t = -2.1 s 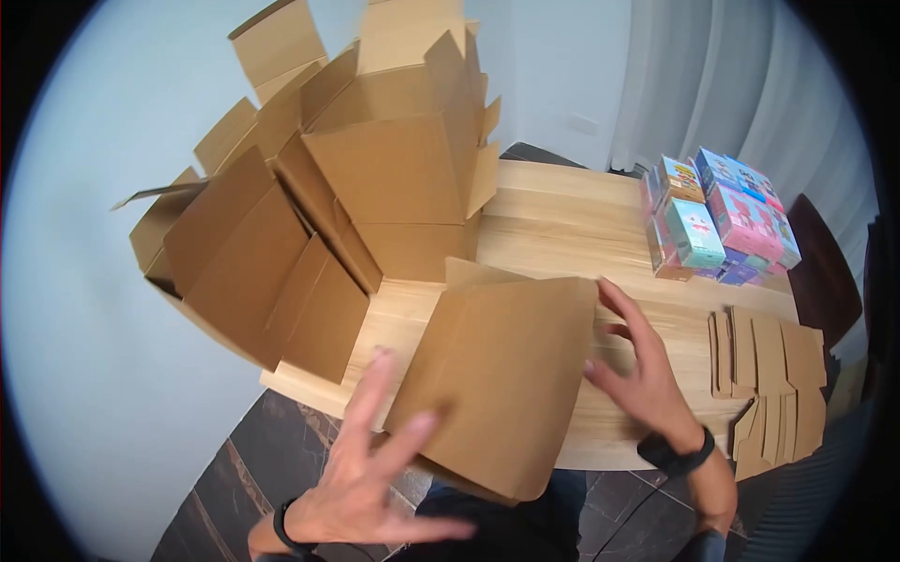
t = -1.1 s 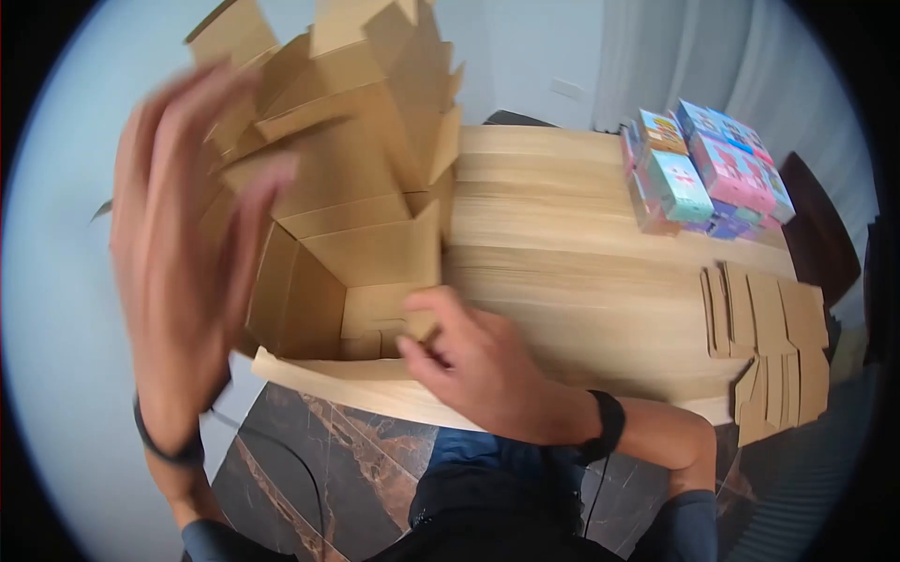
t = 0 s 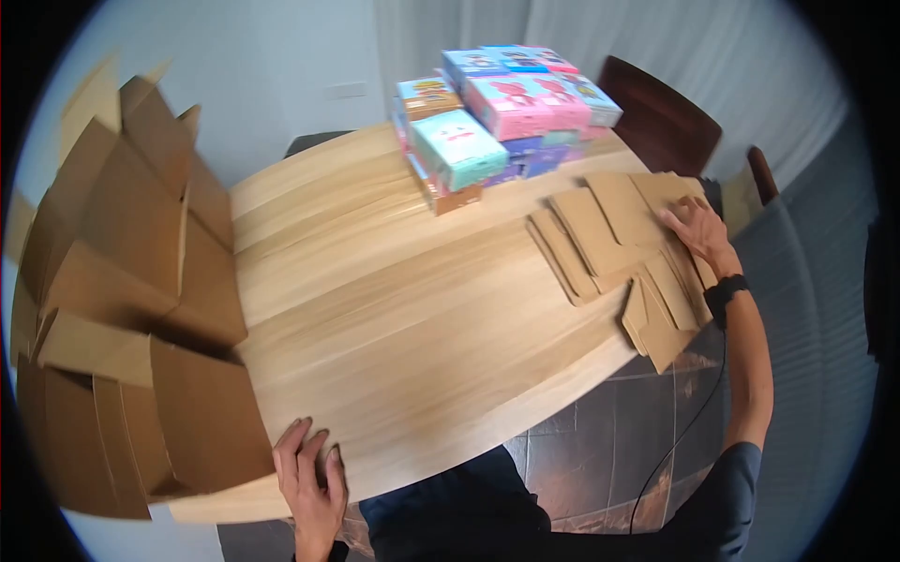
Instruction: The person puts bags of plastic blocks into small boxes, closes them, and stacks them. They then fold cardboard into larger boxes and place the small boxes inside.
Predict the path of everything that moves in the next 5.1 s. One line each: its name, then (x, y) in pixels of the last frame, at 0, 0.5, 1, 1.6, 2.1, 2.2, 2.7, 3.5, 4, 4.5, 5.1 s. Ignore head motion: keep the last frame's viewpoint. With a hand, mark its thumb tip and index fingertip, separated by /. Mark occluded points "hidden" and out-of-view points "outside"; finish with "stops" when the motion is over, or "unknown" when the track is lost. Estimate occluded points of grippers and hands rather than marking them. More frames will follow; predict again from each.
brown cardboard box: (647, 232) (632, 242) (538, 419) (456, 485) (269, 258) (248, 308) (316, 378) (300, 402) (324, 361) (350, 363) (354, 366)
left hand: (328, 455)/(320, 438) (335, 459)/(319, 438) (495, 545)/(463, 472) (450, 512)/(401, 462) (225, 416)/(231, 393) (264, 417)/(274, 403) (321, 432)/(343, 418) (225, 483)/(215, 419) (305, 321)/(291, 289) (348, 342)/(346, 287) (337, 311)/(275, 245)
right hand: (661, 220)/(684, 196) (681, 240)/(673, 201) (703, 384)/(667, 360) (376, 352)/(431, 349) (770, 459)/(794, 276) (671, 527)/(797, 275) (366, 333)/(289, 175) (397, 457)/(316, 340) (429, 283)/(407, 203) (412, 377)/(400, 301) (417, 361)/(412, 258)

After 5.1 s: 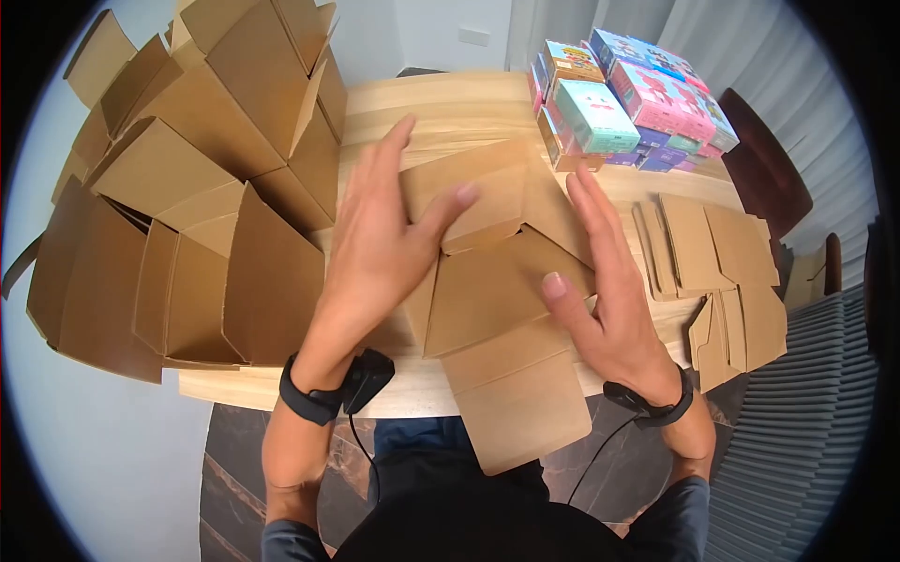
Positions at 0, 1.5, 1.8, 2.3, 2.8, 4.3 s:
brown cardboard box: (499, 260) (375, 292) (394, 260) (453, 274) (29, 349) (162, 237)
left hand: (473, 212)/(428, 131) (366, 457)/(309, 438) (347, 255)/(302, 188) (423, 352)/(478, 262) unknown
right hand: (540, 283)/(567, 186) (635, 393)/(643, 294) (423, 373)/(512, 270) (579, 402)/(578, 358) (102, 487)/(64, 391) (611, 372)/(629, 339)

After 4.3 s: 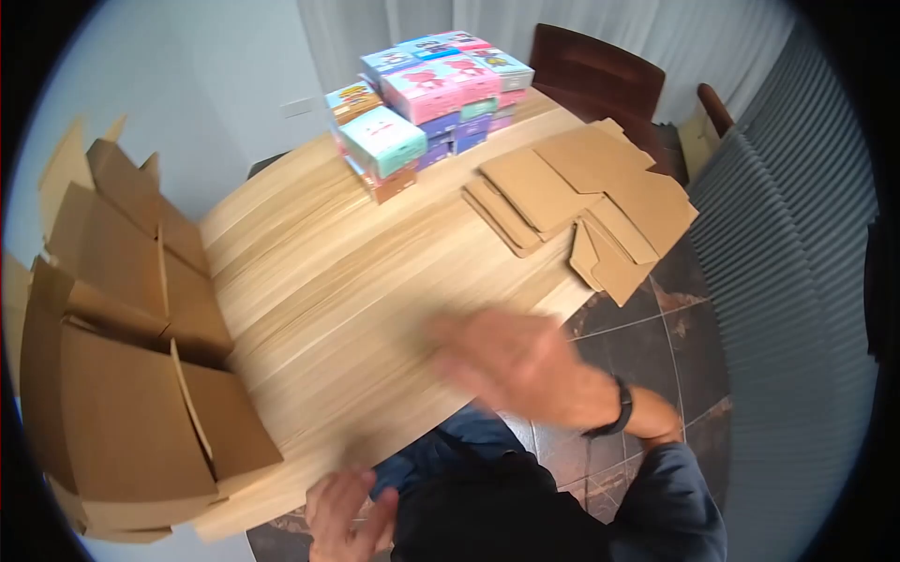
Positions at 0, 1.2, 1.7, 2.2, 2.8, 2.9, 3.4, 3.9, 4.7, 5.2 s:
brown cardboard box: (120, 421) (120, 421) (120, 421) (120, 421) (120, 421) (120, 421) (120, 421) (139, 433) (117, 436) (114, 418)
brown cardboard box: (598, 194) (601, 200) (603, 200) (590, 233) (350, 236) (330, 276) (301, 439) (411, 404) (424, 381) (399, 408)
left hand: (376, 512)/(374, 499) (361, 420)/(345, 392) (366, 420)/(354, 392) (337, 336)/(368, 314) (231, 379)/(241, 352) (244, 419)/(254, 409) (189, 527)/(140, 382) unknown
right hand: (457, 357)/(451, 323) (655, 210)/(652, 180) (684, 202)/(692, 199) (761, 314)/(770, 293) (565, 421)/(549, 299) (422, 387)/(481, 305) outside/(453, 439) (562, 519)/(551, 424) (577, 519)/(552, 425) (568, 474)/(555, 394)

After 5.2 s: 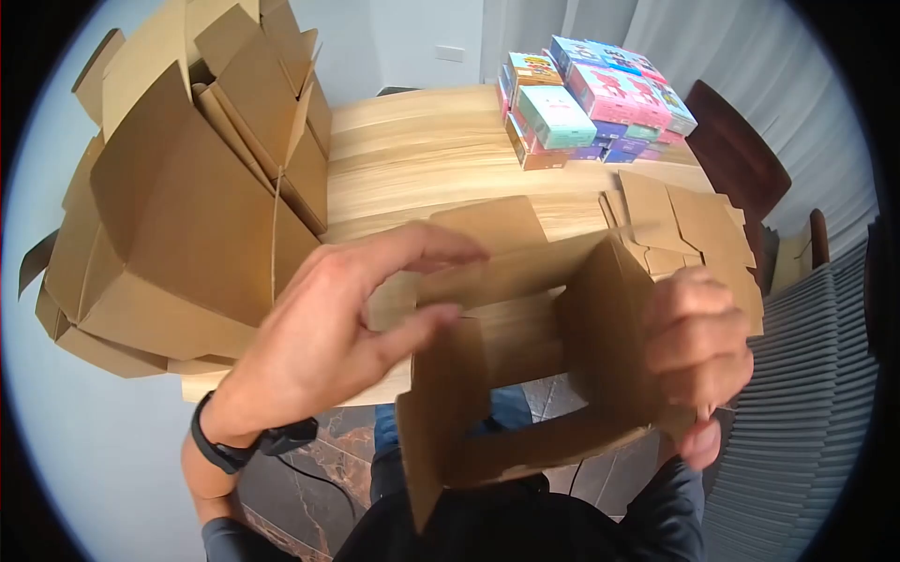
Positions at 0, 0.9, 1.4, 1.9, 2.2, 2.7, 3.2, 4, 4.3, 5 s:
brown cardboard box: (534, 344) (504, 264) (494, 291) (488, 290) (486, 298) (472, 321) (468, 327) (440, 240) (451, 268) (470, 183)
left hand: (428, 319)/(450, 211) (463, 288)/(464, 259) (475, 245)/(476, 262) (465, 334)/(482, 246) (464, 339)/(477, 262) (446, 330)/(437, 236) (448, 365)/(376, 220) (386, 459)/(393, 402) (434, 447)/(435, 420) (400, 340)/(358, 276)
right hand: (685, 440)/(673, 382) (606, 293)/(595, 292) (613, 281)/(592, 296) (578, 257)/(578, 240) (531, 379)/(526, 331) (527, 345)/(517, 322) (530, 360)/(566, 259) (639, 355)/(584, 364) (544, 372)/(596, 286) (489, 267)/(449, 240)

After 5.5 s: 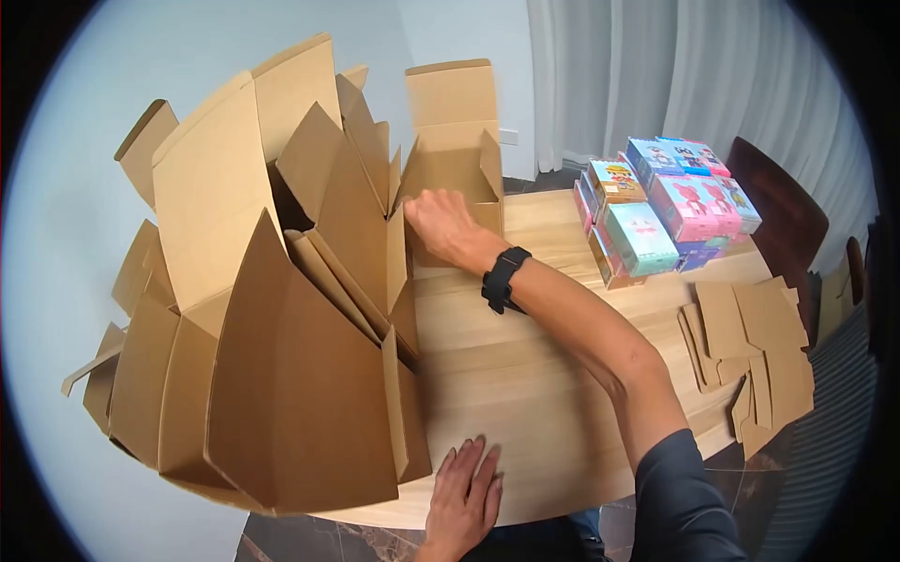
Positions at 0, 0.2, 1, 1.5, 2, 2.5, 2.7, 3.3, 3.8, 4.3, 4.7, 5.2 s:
brown cardboard box: (757, 348) (757, 348) (757, 347) (752, 351) (760, 354) (794, 349) (813, 346) (610, 472) (649, 420) (602, 450) (606, 473) (592, 472)
left hand: (498, 481)/(495, 450) (499, 482)/(499, 451) (504, 484)/(508, 458) (503, 485)/(503, 463) (499, 486)/(502, 463) (506, 489)/(507, 458) (580, 484)/(566, 428) (649, 443)/(689, 397) (621, 535)/(637, 455) (511, 444)/(470, 351) (598, 520)/(577, 487) (618, 461)/(597, 448)
right hand: (430, 223)/(423, 219) (432, 226)/(424, 218) (780, 368)/(806, 336) (764, 381)/(781, 356) (796, 393)/(808, 364) (846, 384)/(845, 373) unknown

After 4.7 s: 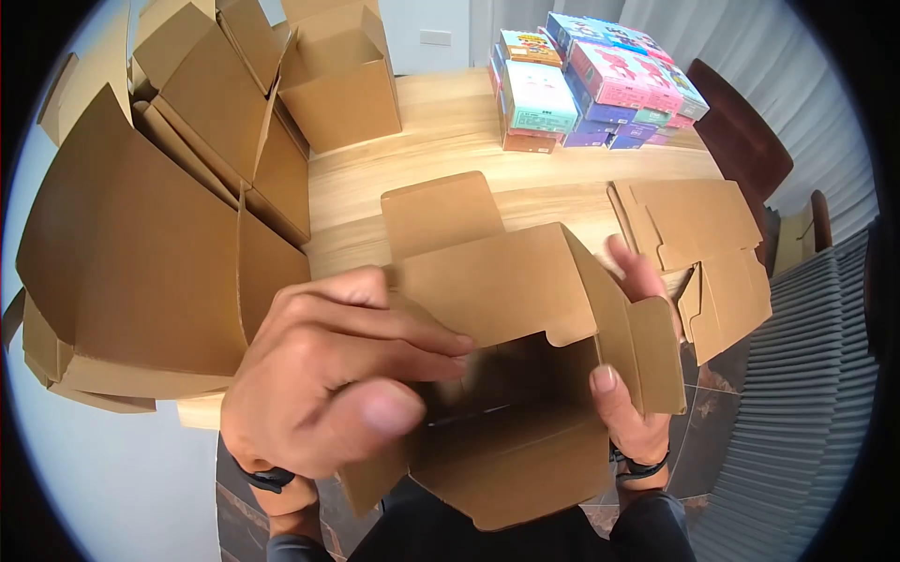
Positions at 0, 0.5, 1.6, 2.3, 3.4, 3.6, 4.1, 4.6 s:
brown cardboard box: (499, 351) (488, 353) (484, 345) (481, 367) (551, 346) (535, 324) (372, 111) (331, 139)
left hand: (410, 396)/(438, 360) (507, 331)/(484, 316) (447, 401)/(353, 268) (328, 503)/(322, 364) (310, 270)/(383, 246) (425, 516)/(400, 484) (409, 428)/(390, 406) (421, 406)/(414, 381)
right hand: (608, 362)/(637, 260) (576, 475)/(606, 304) (630, 388)/(578, 309) (653, 366)/(613, 321) (628, 489)/(614, 401) (607, 269)/(604, 206) (457, 87)/(463, 104) (379, 72)/(403, 88)

